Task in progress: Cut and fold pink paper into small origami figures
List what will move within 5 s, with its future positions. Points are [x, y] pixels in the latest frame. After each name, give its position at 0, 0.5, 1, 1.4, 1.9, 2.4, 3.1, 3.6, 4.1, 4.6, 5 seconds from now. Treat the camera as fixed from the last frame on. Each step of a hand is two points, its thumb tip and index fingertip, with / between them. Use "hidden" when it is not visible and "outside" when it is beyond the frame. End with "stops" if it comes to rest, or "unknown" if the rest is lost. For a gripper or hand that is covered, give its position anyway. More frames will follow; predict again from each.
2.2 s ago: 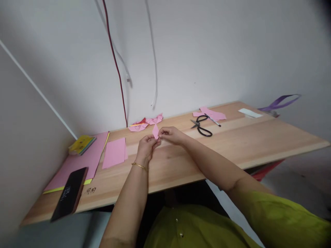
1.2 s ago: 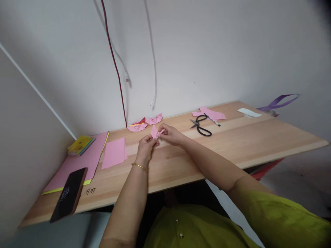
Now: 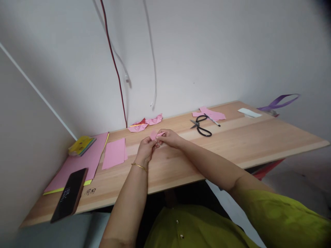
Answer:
small pink origami figure: [155, 136] [154, 135] [155, 134] [155, 133] [155, 134] [159, 139] [159, 142] [160, 139] stops

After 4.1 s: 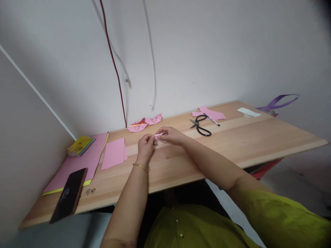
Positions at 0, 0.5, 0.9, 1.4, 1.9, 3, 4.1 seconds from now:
small pink origami figure: [158, 137] [159, 136] [159, 137] [155, 136] [160, 135] [157, 132] [156, 130]
right hand: [158, 137]/[157, 135] [158, 138]/[158, 137] [159, 137]/[158, 138] [168, 122]/[168, 125] [158, 136]/[159, 138] [157, 135]/[158, 135] [155, 133]/[156, 136]

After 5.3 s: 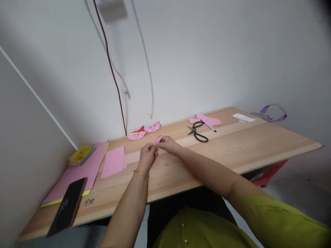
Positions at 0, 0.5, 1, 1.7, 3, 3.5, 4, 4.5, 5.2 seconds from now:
small pink origami figure: [157, 141] [156, 142] [157, 143] [156, 142] [153, 143] [154, 143] [154, 145] [151, 144] [150, 144]
right hand: [154, 144]/[156, 145] [157, 134]/[157, 144] [154, 143]/[157, 147] [156, 136]/[155, 141] [154, 143]/[155, 145] [154, 146]/[156, 148] [154, 148]/[156, 147] [154, 147]/[153, 145] [154, 150]/[156, 151]

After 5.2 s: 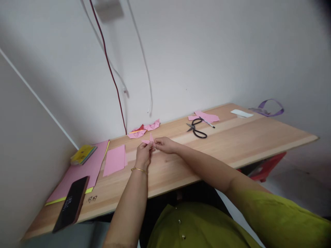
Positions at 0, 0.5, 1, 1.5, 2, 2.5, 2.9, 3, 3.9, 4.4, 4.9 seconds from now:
right hand: [154, 147]/[156, 148] [152, 148]/[153, 149] [154, 142]/[155, 142] [154, 140]/[155, 140] [152, 143]/[153, 142] [153, 141]/[154, 141] [155, 142]/[153, 141] [155, 142]/[154, 142] [157, 144]/[153, 144] [155, 138]/[157, 141] [155, 143]/[156, 146]

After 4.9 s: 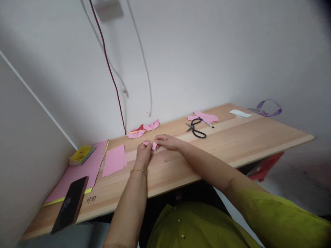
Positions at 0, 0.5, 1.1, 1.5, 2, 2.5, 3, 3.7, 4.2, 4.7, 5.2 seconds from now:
right hand: [154, 142]/[156, 146] [156, 145]/[157, 146] [157, 142]/[157, 144] [156, 145]/[157, 146] [154, 142]/[155, 142] [155, 145]/[152, 139] [155, 146]/[152, 142] [154, 142]/[154, 142] stops

